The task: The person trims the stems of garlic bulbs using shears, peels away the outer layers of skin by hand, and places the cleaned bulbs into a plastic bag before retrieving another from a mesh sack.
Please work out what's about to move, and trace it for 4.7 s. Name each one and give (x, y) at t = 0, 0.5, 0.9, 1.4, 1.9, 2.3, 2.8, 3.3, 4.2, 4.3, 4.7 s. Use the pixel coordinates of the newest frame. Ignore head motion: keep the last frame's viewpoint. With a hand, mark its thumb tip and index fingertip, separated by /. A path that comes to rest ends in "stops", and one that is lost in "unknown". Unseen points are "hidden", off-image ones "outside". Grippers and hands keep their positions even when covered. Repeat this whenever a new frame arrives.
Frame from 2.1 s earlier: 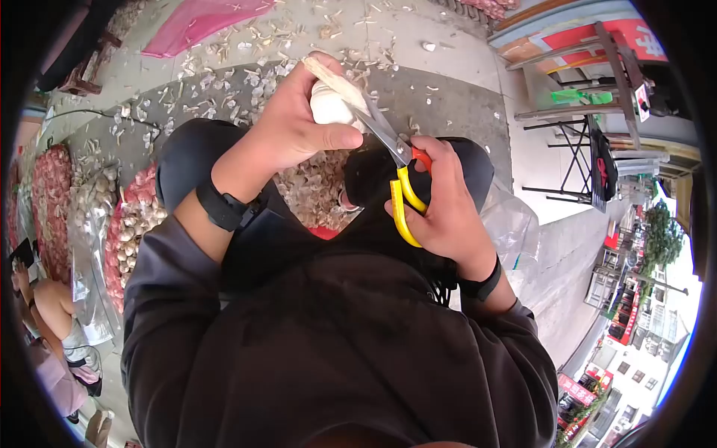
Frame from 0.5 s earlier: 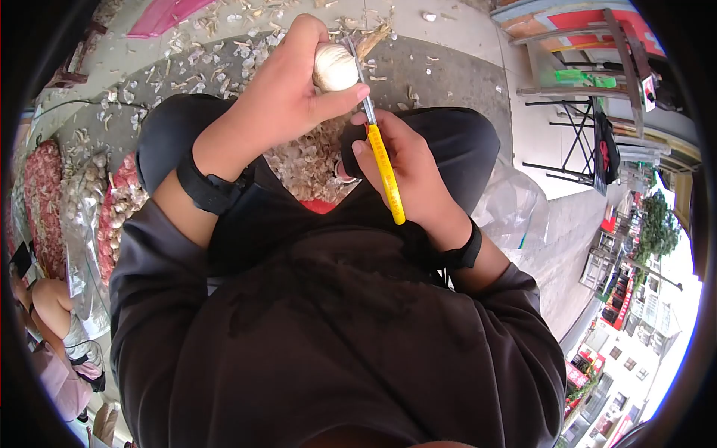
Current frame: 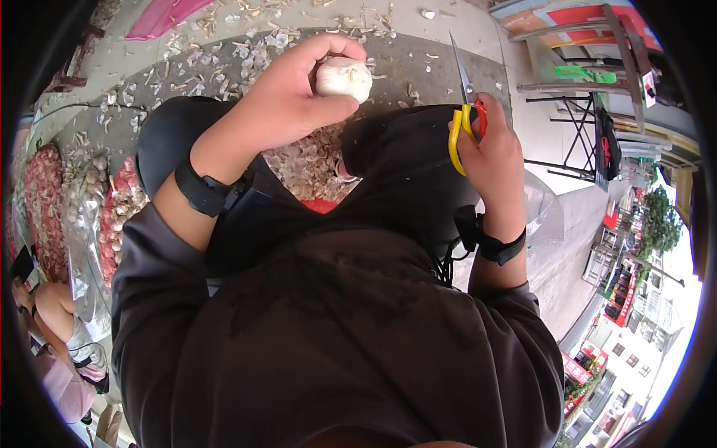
shears with yellow and orange handles: (468, 110) (482, 147) (482, 155) stops
white garlic bulb: (343, 81) (334, 94) (341, 88) (379, 105) (381, 110) (377, 111) (377, 105) (363, 110) (331, 95) (331, 95) (348, 87)
left hand: (351, 105)/(366, 61) (352, 94)/(352, 76) (342, 49)/(367, 50) (373, 76)/(391, 86) (401, 127)/(391, 103) (390, 117)/(376, 103) (388, 118)/(381, 98) (362, 100)/(374, 93) (308, 42)/(325, 65) (304, 38)/(323, 59) (366, 76)/(368, 68)
right hand: (462, 126)/(479, 98) (478, 163)/(493, 149) (451, 128)/(465, 132) (389, 84)/(367, 82) (411, 85)/(376, 88) (411, 94)/(379, 85) (388, 96)/(385, 102) (386, 90)/(370, 113) (353, 84)/(348, 89) (354, 83)/(348, 90) (374, 80)/(372, 84)

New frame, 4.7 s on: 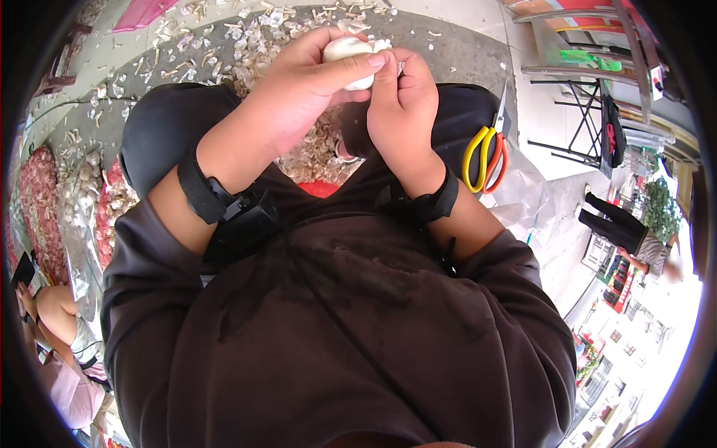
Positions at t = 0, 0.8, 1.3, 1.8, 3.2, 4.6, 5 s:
white garlic bulb: (351, 63) (380, 76) (375, 77) (376, 66) (395, 81) (518, 271) (513, 228)
left hand: (372, 50)/(373, 42) (383, 91)/(394, 43) (354, 43)/(375, 35) (377, 65)/(382, 41) (373, 90)/(372, 81) (363, 123)/(369, 107) (359, 125)/(363, 108)
right hand: (380, 55)/(377, 60) (406, 68)/(381, 52) (414, 71)/(382, 50) (346, 99)/(376, 39) (423, 62)/(372, 63) (512, 281)/(502, 272) (527, 215)/(511, 203)

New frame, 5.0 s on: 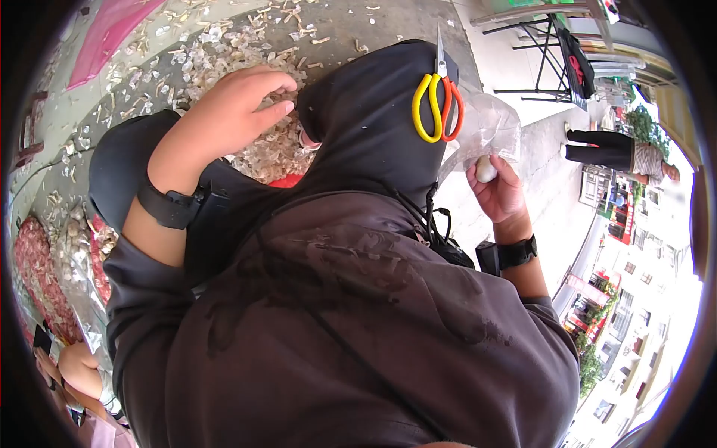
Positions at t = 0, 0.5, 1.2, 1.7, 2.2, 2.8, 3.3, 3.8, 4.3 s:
white garlic bulb: (486, 169) (475, 152) (468, 138) (469, 133) (471, 131) hidden hidden hidden hidden
clear plastic bag: (486, 134) (479, 131) (481, 130) (482, 130) (482, 129) (488, 138) (485, 155) (488, 159) (490, 143)
right hand: (498, 153)/(478, 145) (474, 148)/(467, 132) (468, 140)/(470, 127) (473, 132)/(477, 121) (471, 136)/(477, 122) (468, 119)/(458, 105) (437, 128)/(435, 116) (444, 151)/(442, 138) (524, 87)/(518, 83)

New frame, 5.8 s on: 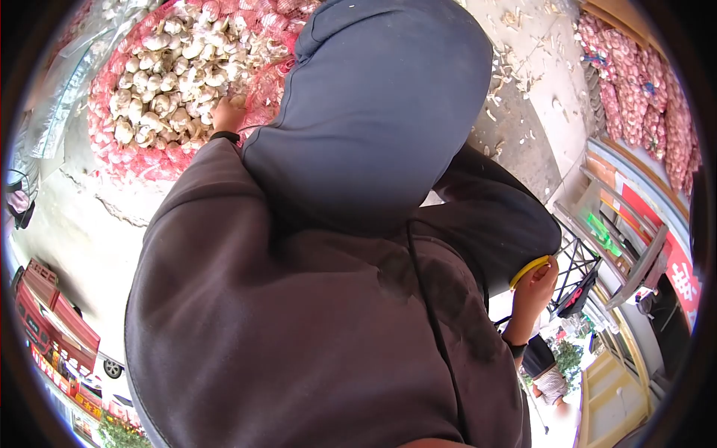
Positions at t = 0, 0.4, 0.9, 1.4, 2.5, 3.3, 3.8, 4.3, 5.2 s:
shears with yellow and orange handles: (538, 267) (532, 271) (548, 275) (552, 286) (542, 258) (549, 269) (553, 283) stops
white garlic bulb: hidden (226, 77) hidden (598, 251) (589, 239) (585, 192) (583, 222) (583, 232) (568, 229)
left hand: (245, 104)/(232, 101) (241, 81)/(219, 76) unknown
right hand: (538, 268)/(552, 256) (527, 264)/(561, 263) (537, 282)/(557, 273) (526, 301)/(582, 279) (533, 270)/(534, 257) (539, 282)/(557, 278) (578, 289)/(582, 275) (581, 250)/(576, 224) (580, 231)/(561, 229)

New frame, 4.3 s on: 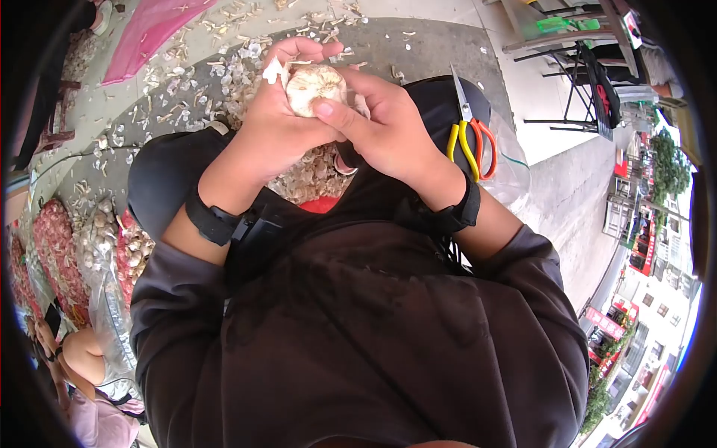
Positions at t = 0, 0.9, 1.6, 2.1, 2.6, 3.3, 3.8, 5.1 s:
white garlic bulb: (316, 91) (339, 98) (317, 100) (339, 120) (344, 101) (343, 110) (332, 110) (357, 82)
left hand: (348, 113)/(325, 46) (336, 75)/(345, 58) (334, 99)/(336, 72) (336, 83)/(345, 93) (353, 123)/(352, 68) (333, 79)/(352, 91) (314, 65)/(332, 72) (339, 89)/(347, 46)
right hand: (315, 109)/(320, 92) (362, 76)/(366, 95) (317, 140)/(333, 63) (348, 99)/(347, 87) (350, 93)/(337, 85) (351, 90)/(337, 79) (353, 92)/(332, 80) (345, 89)/(342, 70)

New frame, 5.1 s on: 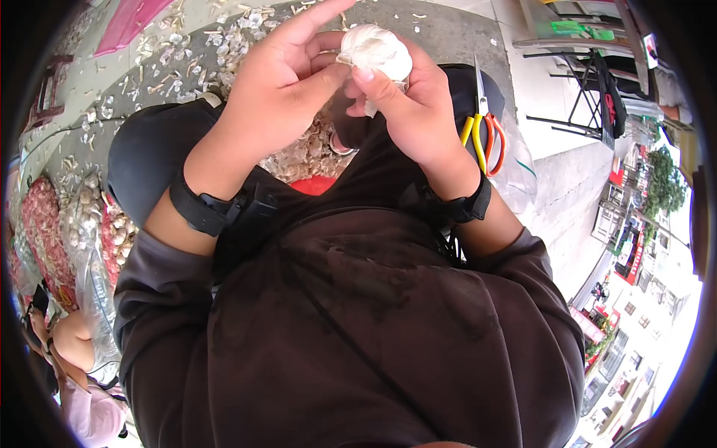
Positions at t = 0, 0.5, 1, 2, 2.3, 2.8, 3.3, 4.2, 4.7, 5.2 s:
white garlic bulb: (375, 58) (371, 61) (368, 67) (370, 78) (355, 66) (356, 94) (359, 81) (350, 86) (346, 73) (337, 82)
left hand: (353, 64)/(367, 17) (345, 60)/(336, 61) (349, 49)/(364, 14) (357, 71)/(370, 66) (331, 50)/(352, 53) (361, 71)/(357, 80) (340, 46)/(361, 60) (327, 49)/(363, 64) (324, 36)/(363, 53) (324, 42)/(355, 63)
right hand: (362, 65)/(357, 44) (379, 52)/(362, 44) (378, 56)/(351, 66) (377, 99)/(360, 74) (397, 51)/(350, 70) (359, 67)/(353, 94) (385, 53)/(358, 68) (365, 79)/(341, 52) (327, 86)/(339, 49) (353, 72)/(334, 53)

